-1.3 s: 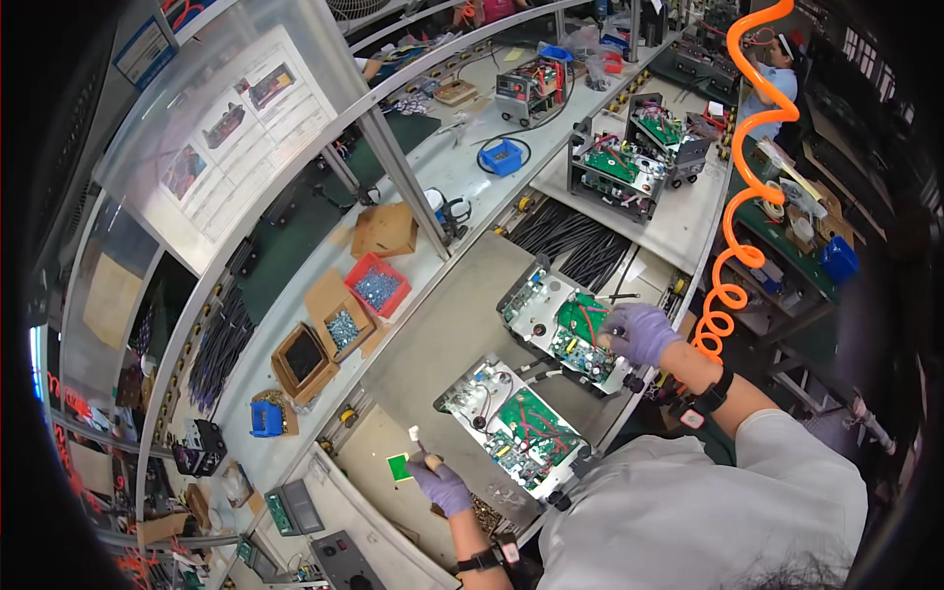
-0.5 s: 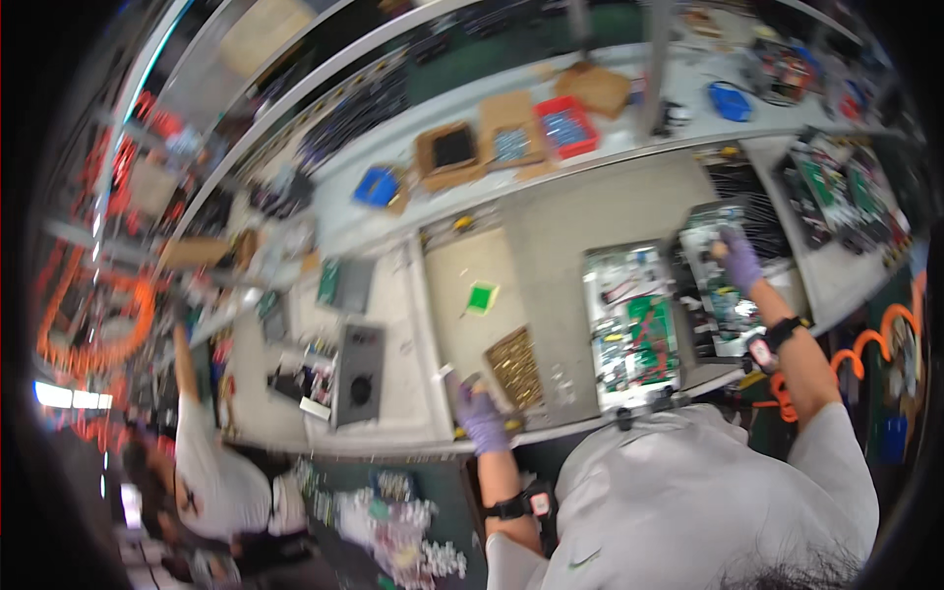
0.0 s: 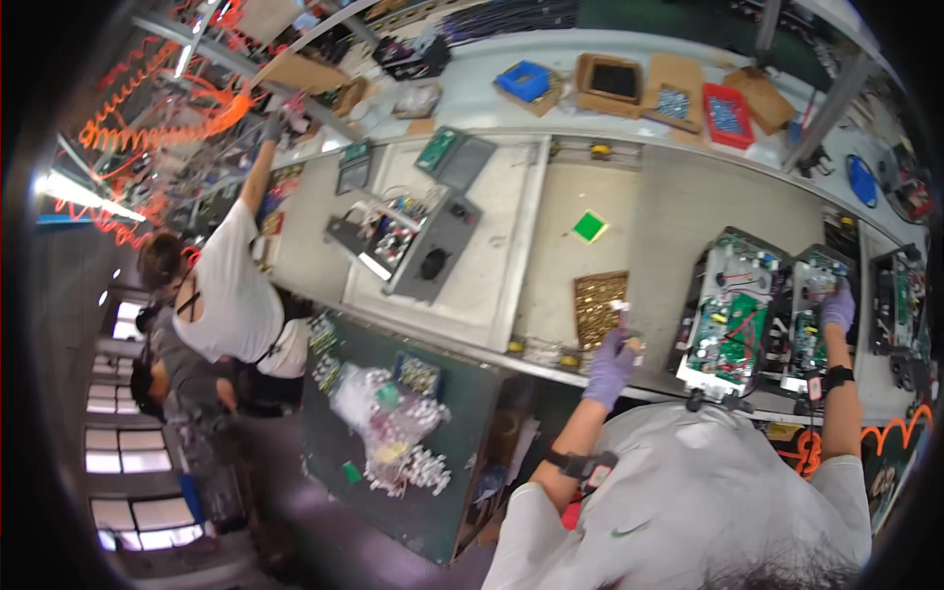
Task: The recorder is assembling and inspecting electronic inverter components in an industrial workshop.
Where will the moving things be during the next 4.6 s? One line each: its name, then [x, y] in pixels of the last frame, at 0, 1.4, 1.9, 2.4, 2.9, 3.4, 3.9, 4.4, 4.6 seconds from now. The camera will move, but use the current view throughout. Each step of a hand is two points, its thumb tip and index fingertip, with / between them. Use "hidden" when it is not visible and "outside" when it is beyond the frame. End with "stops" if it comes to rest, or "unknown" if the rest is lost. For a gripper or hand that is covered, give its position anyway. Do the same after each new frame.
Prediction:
thin wire lead with white connectors: [622, 317] [623, 326] [614, 321] [622, 321] [630, 315] [632, 313] [643, 307] [718, 298] [717, 306]
left hand: [631, 342]/[628, 337] [633, 338]/[629, 334] [626, 339]/[622, 337] [633, 336]/[628, 335] [641, 333]/[638, 332] [643, 331]/[638, 329] [654, 329]/[650, 325] [725, 324]/[718, 324] [723, 333]/[721, 331]
right hand: [834, 287]/[838, 278] [822, 289]/[825, 295] [823, 289]/[825, 293] [822, 289]/[824, 292] [821, 285]/[823, 288] [820, 284]/[822, 286] [824, 280]/[831, 251] [837, 297]/[841, 292] [822, 310]/[824, 304]

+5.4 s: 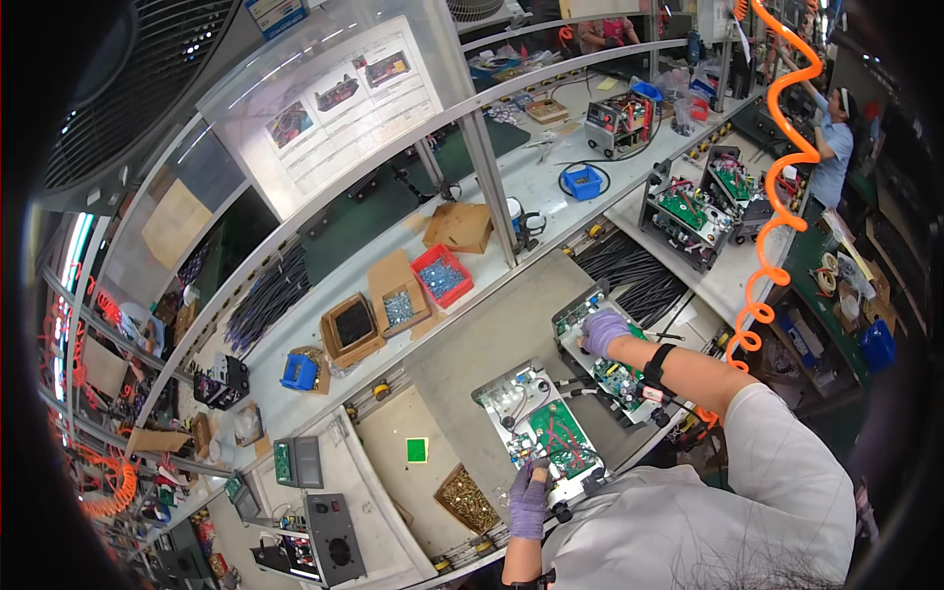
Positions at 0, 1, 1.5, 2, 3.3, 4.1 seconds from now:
thin wire lead with white connectors: [529, 460] [539, 461] [538, 461] [537, 462] [510, 472] [549, 477]
left hand: [543, 467]/[546, 461] [542, 469]/[545, 463] [544, 469]/[546, 463] [545, 470]/[548, 464] [519, 481]/[530, 479] [542, 481]/[553, 478]
right hand: [580, 344]/[592, 337] [583, 340]/[586, 336] [579, 333]/[582, 331] [575, 335]/[564, 304] [600, 323]/[602, 316] [608, 305]/[609, 300]

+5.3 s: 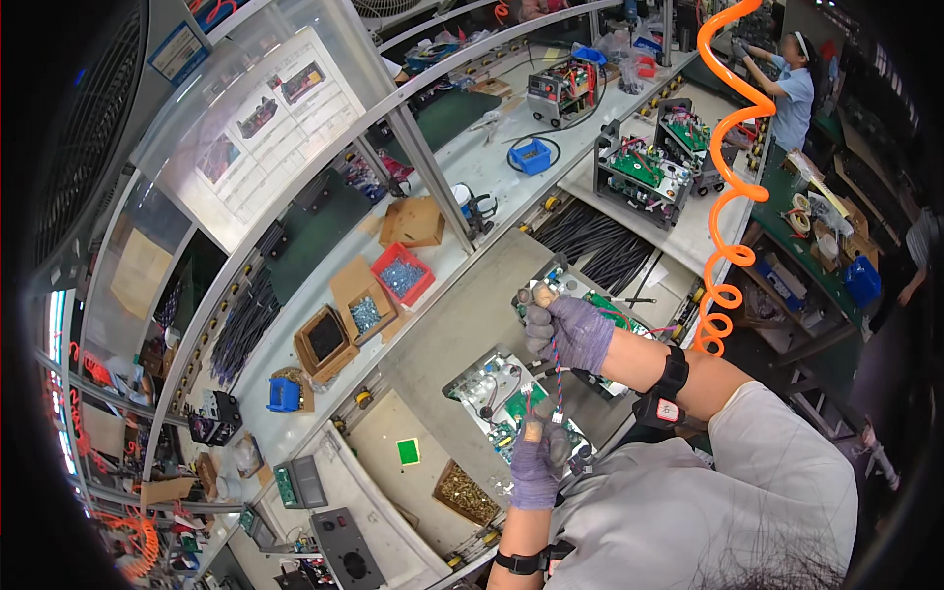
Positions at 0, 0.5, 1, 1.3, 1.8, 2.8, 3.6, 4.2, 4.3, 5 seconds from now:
thin wire lead with white connectors: [531, 409] [514, 440] [541, 449] [542, 446] [543, 446] [541, 446] [532, 445] stops
red and black twisted wire lead: [559, 385] [591, 325] [598, 313] [591, 316] [600, 319] [604, 323] [643, 331] [648, 331] [649, 330] [631, 327]
left hand: [533, 417]/[551, 397] [526, 452]/[516, 437] [548, 461]/[545, 447] [549, 459]/[547, 447] [549, 457]/[545, 445] [548, 457]/[546, 446] stops
right hand: [536, 284]/[523, 296] [587, 336]/[593, 329] [607, 336]/[617, 328] [605, 336]/[611, 328] [607, 333]/[614, 320] [601, 341]/[607, 334] [653, 307]/[669, 302] [661, 334]/[663, 327] [656, 330]/[664, 326] [650, 347]/[643, 337]

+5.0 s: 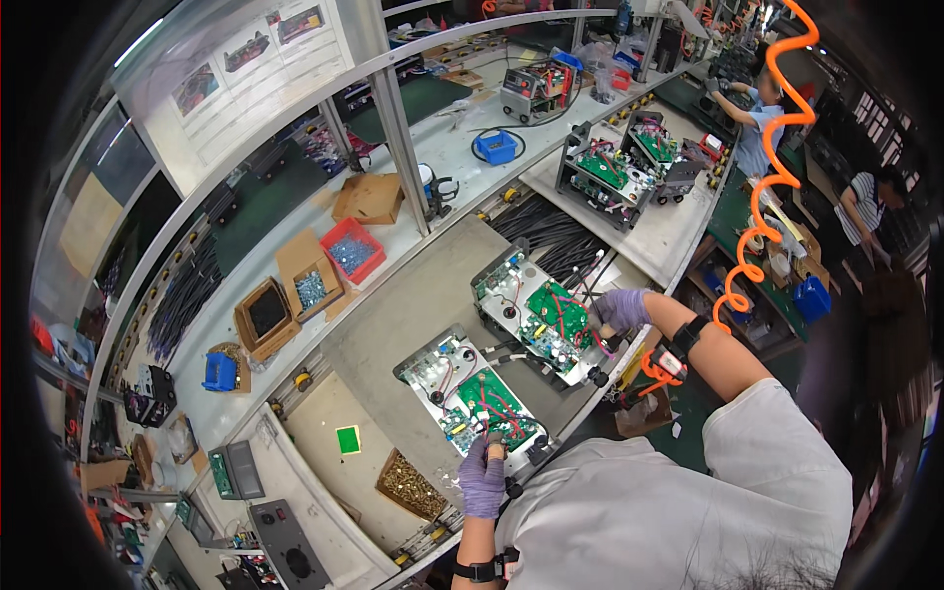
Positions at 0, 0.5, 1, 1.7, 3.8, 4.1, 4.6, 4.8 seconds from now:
red and black twisted wire lead: [590, 317] [565, 310] [557, 310] [560, 318] [612, 307] stops
right hand: [607, 339]/[600, 330] [577, 327]/[562, 311] [559, 328]/[558, 317] [568, 328]/[569, 323] [536, 261]/[534, 258] [565, 265]/[569, 254] [600, 279]/[597, 268] [617, 291]/[614, 282]

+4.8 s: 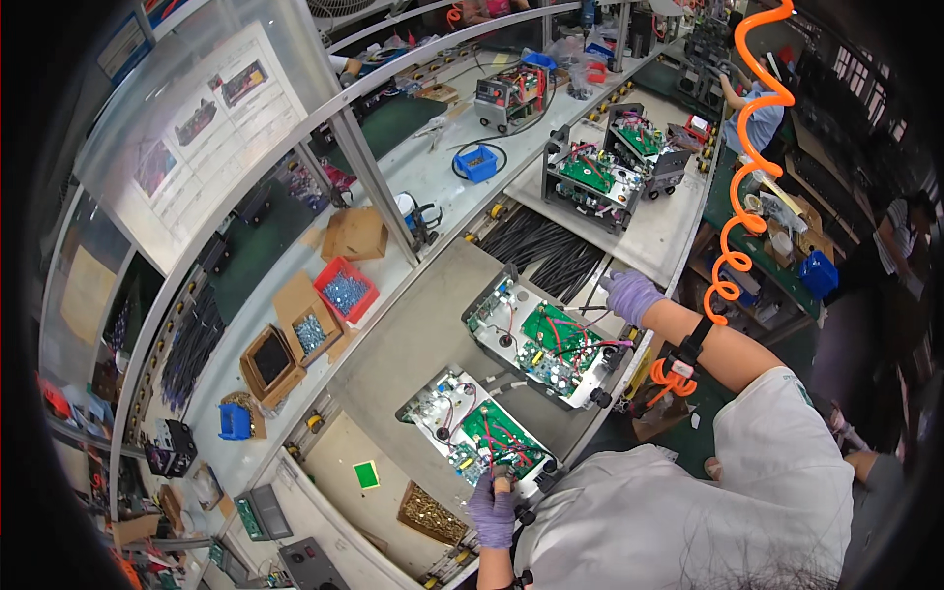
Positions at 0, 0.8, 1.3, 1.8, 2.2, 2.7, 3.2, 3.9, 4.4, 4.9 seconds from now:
thin wire lead with white connectors: [494, 466] [494, 462] [493, 461] [498, 466] [498, 466] [499, 466] [490, 471] [484, 452] [463, 459] [458, 430]
red and black twisted wire lead: [600, 345] [583, 354] [586, 354] [584, 350] [589, 348] [596, 341] [562, 340] [590, 348] stops
left hand: [503, 478]/[504, 469] [505, 477]/[505, 467] [505, 478]/[505, 467] [508, 478]/[507, 468] [508, 478]/[507, 468] [508, 478]/[505, 467] [498, 485]/[502, 473] [490, 479]/[482, 463] [471, 462]/[457, 455] [474, 450]/[450, 430]
right hand: [614, 302]/[610, 293] [603, 339]/[590, 325] [603, 337]/[603, 329] [608, 333]/[607, 323] [606, 331]/[605, 325] [608, 329]/[606, 322] [575, 341]/[571, 336] [472, 420]/[476, 423] [477, 451]/[460, 437] [487, 412]/[478, 404]

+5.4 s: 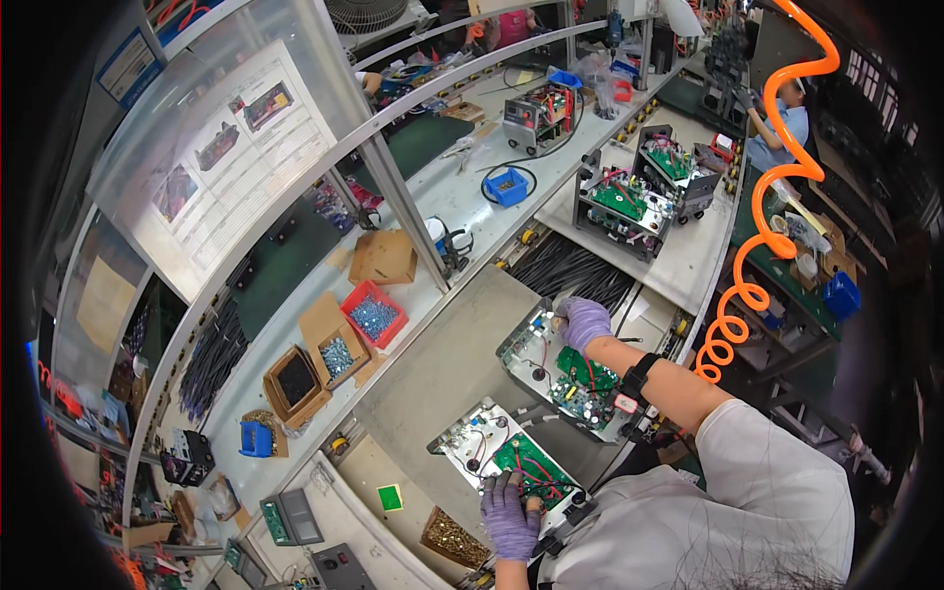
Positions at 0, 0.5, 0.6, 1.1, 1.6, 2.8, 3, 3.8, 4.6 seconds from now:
left hand: [535, 498]/[518, 476] [536, 497]/[519, 476] [536, 497]/[518, 475] [535, 497]/[519, 476] [535, 498]/[521, 476] [540, 458]/[529, 432] [545, 406]/[543, 383] [542, 402]/[546, 390] [546, 414]/[553, 395]
right hand: [560, 320]/[563, 315] [555, 323]/[560, 317] [557, 323]/[557, 311] [555, 321]/[534, 305] [579, 336]/[589, 333] [566, 364]/[565, 357] [560, 365]/[558, 356] [583, 393]/[571, 383] [572, 387]/[555, 373]

